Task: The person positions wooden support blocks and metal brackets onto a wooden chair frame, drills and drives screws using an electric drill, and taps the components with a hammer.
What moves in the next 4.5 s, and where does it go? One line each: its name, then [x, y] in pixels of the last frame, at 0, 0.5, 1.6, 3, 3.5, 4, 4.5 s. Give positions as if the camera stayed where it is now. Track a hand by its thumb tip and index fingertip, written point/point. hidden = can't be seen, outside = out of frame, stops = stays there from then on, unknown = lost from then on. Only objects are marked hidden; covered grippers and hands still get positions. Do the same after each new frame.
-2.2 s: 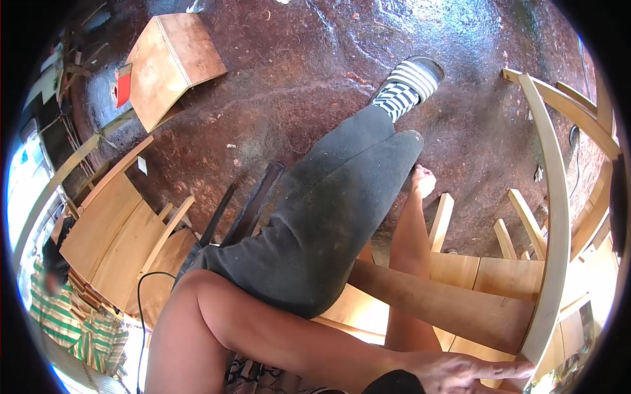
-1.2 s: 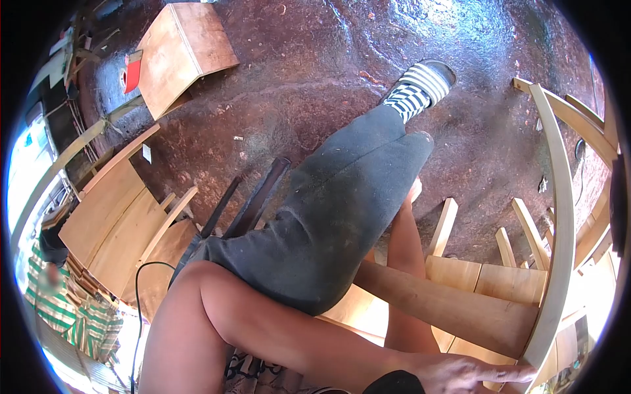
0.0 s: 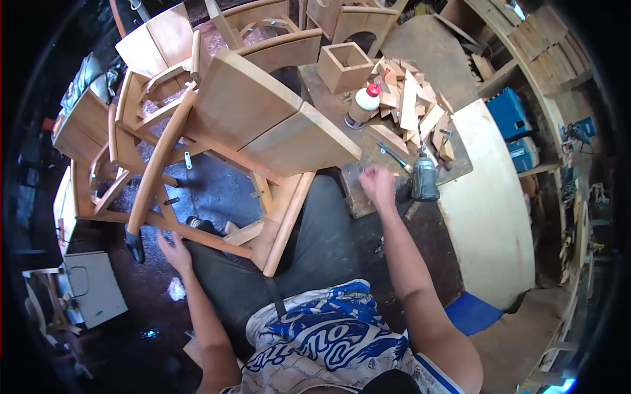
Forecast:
small flat metal bracket: hidden [361, 140] hidden hidden [319, 240] [287, 225] hidden
left hand: [173, 232]/[159, 229] [195, 251]/[180, 244] [203, 256]/[196, 250] [219, 251]/[223, 252] [307, 239]/[313, 246] [281, 229]/[280, 229] [283, 229]/[282, 230]
right hand: [364, 175]/[367, 175] [373, 141]/[374, 140] [372, 159]/[374, 153] [350, 186]/[350, 191] [327, 235]/[322, 231] [358, 66]/[363, 66] [348, 62]/[359, 62]

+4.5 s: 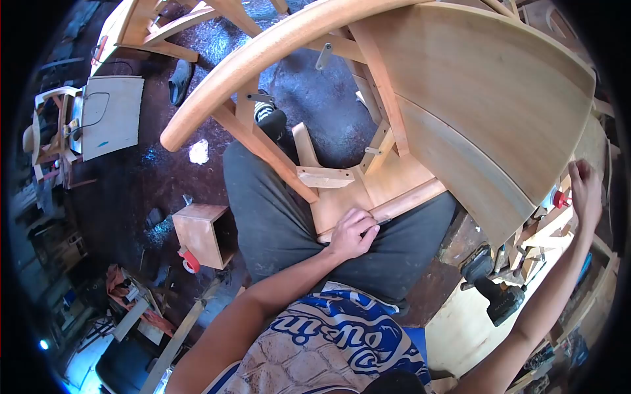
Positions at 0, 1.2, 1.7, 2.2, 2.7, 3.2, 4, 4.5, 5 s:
small flat metal bracket: hidden [272, 206] [261, 183] [269, 178] [272, 180] [276, 182] [276, 183] [276, 183] [273, 178]
left hand: [377, 227]/[375, 225] [267, 215]/[267, 207] [253, 197]/[250, 191] [251, 191]/[250, 185] unknown
right hand: [575, 163]/[577, 170] [509, 215]/[510, 208] [420, 253]/[423, 250] [329, 173]/[328, 176] stops

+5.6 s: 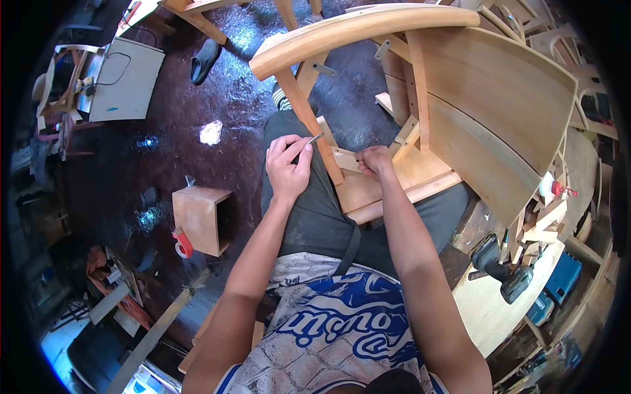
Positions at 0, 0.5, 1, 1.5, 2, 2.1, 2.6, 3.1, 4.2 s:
cordless drill: [514, 282] [514, 282] [514, 282] [514, 282] [514, 282] [514, 278] [447, 322] [422, 328] [429, 316]
small flat metal bracket: [314, 139] [311, 143] [380, 191] [399, 218] [372, 189] [361, 182] [349, 201] [355, 223] [367, 220]
small dark screw: hidden hidden [392, 204] [385, 204] [379, 205] [370, 198] [358, 216] [370, 244] [378, 238]
left hand: [308, 146]/[309, 141] [306, 153]/[305, 144] [374, 201]/[375, 196] [393, 226]/[396, 220] [370, 201]/[371, 195] [361, 193]/[361, 189] [347, 212]/[347, 211] [354, 237]/[355, 237] [366, 233]/[364, 233]
right hand: [356, 154]/[359, 157] [356, 155]/[363, 160] [397, 206]/[392, 201] [403, 224]/[401, 218] [494, 273]/[503, 280] [499, 264]/[508, 267] [433, 305]/[446, 290] [413, 306]/[424, 291] [413, 305]/[425, 284]

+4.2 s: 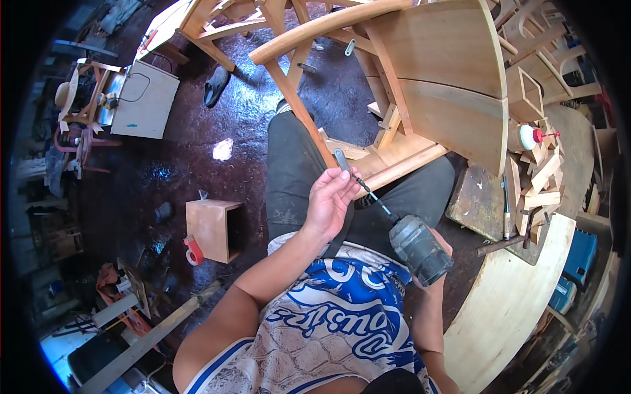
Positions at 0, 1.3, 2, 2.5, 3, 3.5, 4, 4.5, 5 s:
cordless drill: [421, 250] [429, 245] [442, 244] [445, 229] [437, 213] [435, 205] [436, 204] [433, 198] [410, 178]
small flat metal bracket: [342, 161] [341, 161] [341, 146] stops
small dark screw: [355, 177] [364, 165] [383, 159] [385, 150] [377, 142] [376, 140] [376, 139] [375, 138] [356, 146]
left hand: [344, 174]/[342, 172] [344, 165]/[353, 162] [340, 137]/[338, 133] [340, 137]/[340, 135] [342, 136]/[347, 134] [342, 134]/[342, 131] [336, 134]/[335, 134] [338, 134]/[338, 133] [336, 135]/[344, 136]
right hand: [405, 251]/[414, 229] [405, 250]/[416, 230] [414, 251]/[437, 226] [423, 237]/[438, 215] [417, 226]/[433, 203] [416, 222]/[429, 204] [415, 223]/[430, 203] [414, 220]/[427, 204] [408, 201]/[413, 189]

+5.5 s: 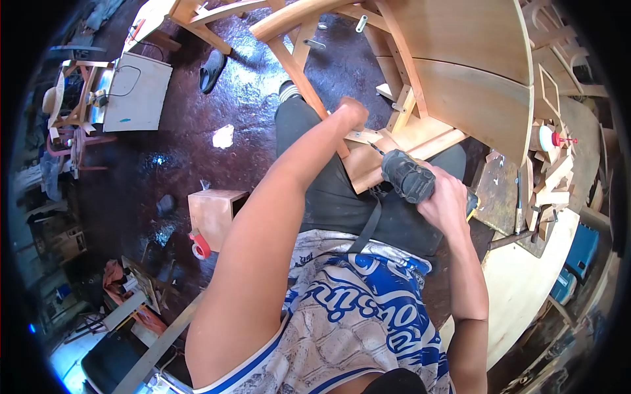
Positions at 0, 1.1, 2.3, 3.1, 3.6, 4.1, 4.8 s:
cordless drill: [409, 177] [385, 166] [381, 168] [381, 168] [381, 167] [380, 167] [384, 161]
small dark screw: [370, 143] [357, 133] stops
right hand: [425, 191]/[416, 162] [398, 178]/[392, 150] [398, 175]/[385, 149] [398, 174]/[386, 149] [398, 175]/[385, 149] [399, 174]/[385, 149] [401, 160]/[392, 146]

